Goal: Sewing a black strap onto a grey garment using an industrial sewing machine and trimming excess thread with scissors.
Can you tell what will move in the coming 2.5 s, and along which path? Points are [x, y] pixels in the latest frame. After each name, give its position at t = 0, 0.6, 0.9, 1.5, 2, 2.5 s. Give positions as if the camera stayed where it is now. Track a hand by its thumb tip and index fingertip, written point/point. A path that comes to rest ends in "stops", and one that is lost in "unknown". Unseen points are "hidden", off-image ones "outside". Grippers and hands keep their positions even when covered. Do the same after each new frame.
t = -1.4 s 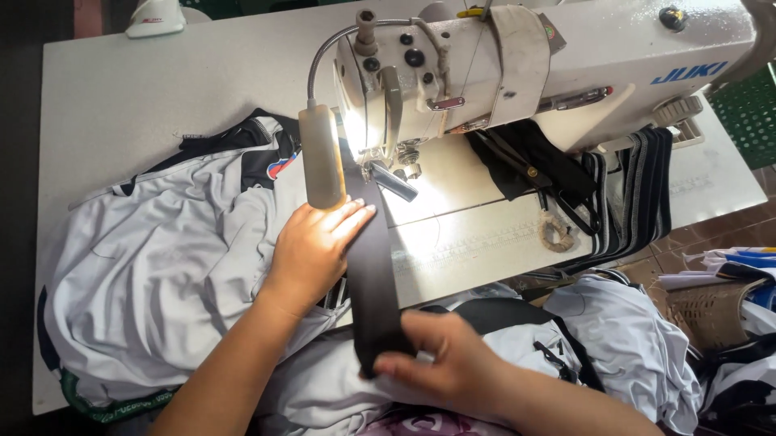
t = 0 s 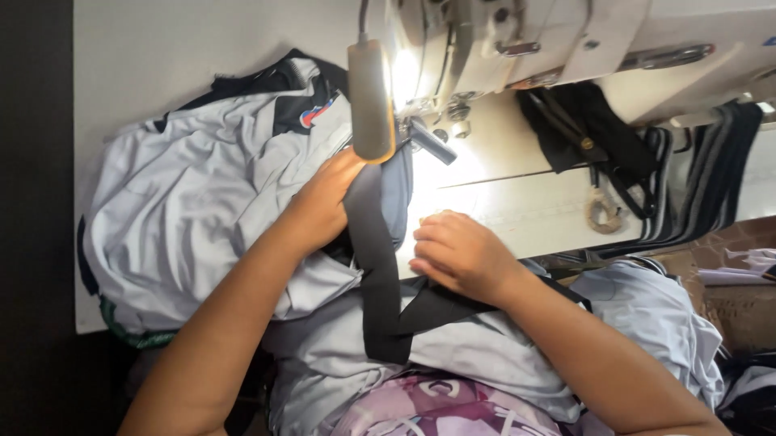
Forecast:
left hand: [378, 182]/[391, 167] [351, 187]/[379, 171] [352, 208]/[394, 179] [344, 179]/[363, 157] [348, 221]/[386, 185] [369, 217]/[405, 181]
right hand: [408, 261]/[410, 248] [426, 217]/[424, 203] [443, 172]/[431, 138] [395, 237]/[393, 227] [406, 248]/[399, 235] [416, 230]/[416, 216]

